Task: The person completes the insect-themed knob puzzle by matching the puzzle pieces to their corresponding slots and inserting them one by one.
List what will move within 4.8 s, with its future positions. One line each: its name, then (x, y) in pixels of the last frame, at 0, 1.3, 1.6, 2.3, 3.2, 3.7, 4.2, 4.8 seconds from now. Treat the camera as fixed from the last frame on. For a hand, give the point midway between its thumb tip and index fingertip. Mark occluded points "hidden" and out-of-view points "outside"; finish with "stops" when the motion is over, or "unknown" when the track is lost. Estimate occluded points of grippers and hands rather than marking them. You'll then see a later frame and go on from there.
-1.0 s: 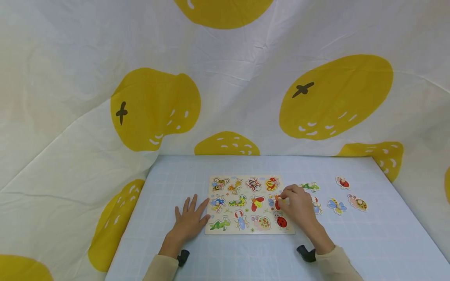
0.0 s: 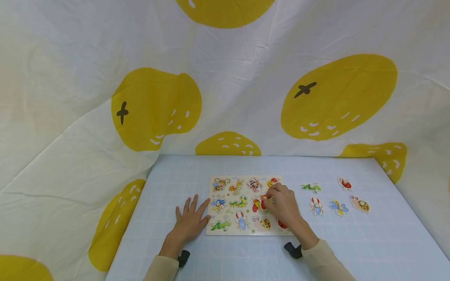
right hand: (265, 201) (258, 205) (258, 205) (260, 196) (275, 191) (295, 190) (318, 193) (341, 204)

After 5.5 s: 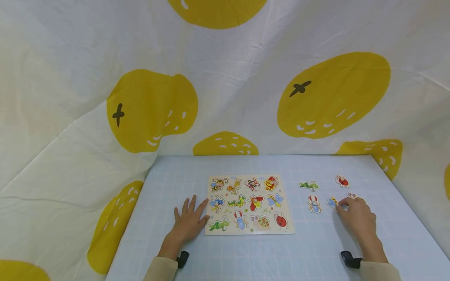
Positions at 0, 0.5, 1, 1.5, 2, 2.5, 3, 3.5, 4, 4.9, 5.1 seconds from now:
blue butterfly puzzle piece: (333, 203) (333, 203) (334, 203) (333, 203) (325, 200) (316, 198) (305, 198) (293, 195) (283, 197) (274, 199) (273, 200)
right hand: (342, 210) (343, 210) (342, 210) (342, 209) (333, 205) (323, 204) (310, 202) (298, 199) (288, 200) (279, 202) (278, 204)

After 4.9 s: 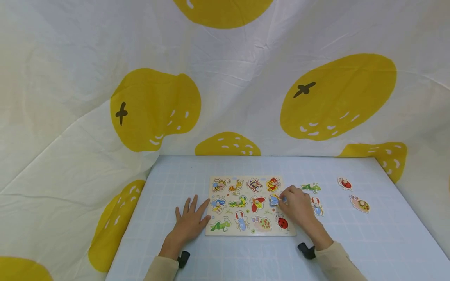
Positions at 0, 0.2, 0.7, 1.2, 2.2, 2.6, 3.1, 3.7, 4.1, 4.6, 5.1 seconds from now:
right hand: (281, 203) (280, 205) (278, 205) (279, 204) (279, 203) (283, 202) (291, 197) (305, 189) (312, 185) stops

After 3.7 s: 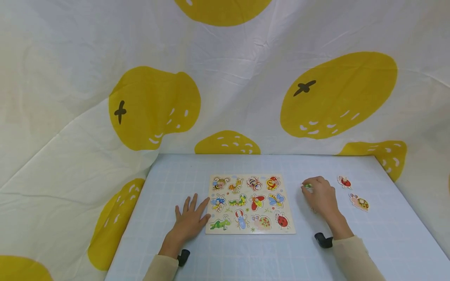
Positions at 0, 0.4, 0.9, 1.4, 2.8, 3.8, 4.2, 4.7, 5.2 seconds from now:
green grasshopper puzzle piece: (309, 186) (309, 186) (308, 185) (308, 185) (308, 184) (298, 186) (285, 191) (274, 196) (262, 201)
right hand: (305, 188) (312, 184) (312, 184) (313, 186) (313, 187) (302, 188) (289, 193) (277, 198) (266, 203)

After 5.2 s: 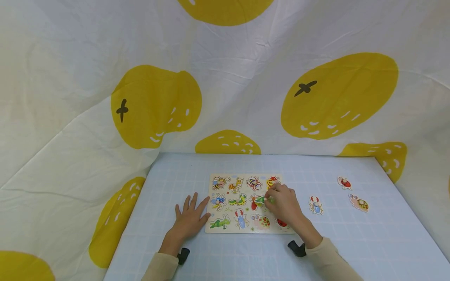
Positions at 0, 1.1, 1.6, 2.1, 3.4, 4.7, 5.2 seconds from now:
green grasshopper puzzle piece: (262, 201) (238, 209) (226, 216) (218, 223) (216, 224) (220, 223) (220, 223)
right hand: (266, 203) (240, 212) (230, 216) (221, 223) (217, 224) (246, 206) (262, 203)

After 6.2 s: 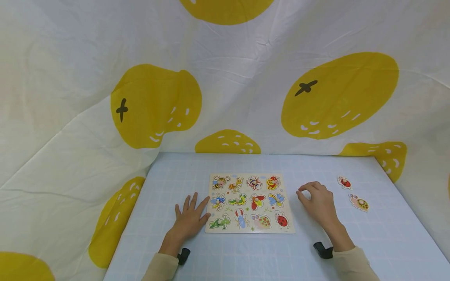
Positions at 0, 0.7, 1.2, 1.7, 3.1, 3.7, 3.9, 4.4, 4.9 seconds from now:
blue stag beetle puzzle piece: (316, 204) (316, 204) (316, 204) (315, 203) (311, 203) (298, 203) (293, 203) (280, 205) (270, 206)
right hand: (300, 194) (315, 201) (318, 206) (319, 208) (315, 207) (301, 206) (296, 207) (284, 210) (270, 213)

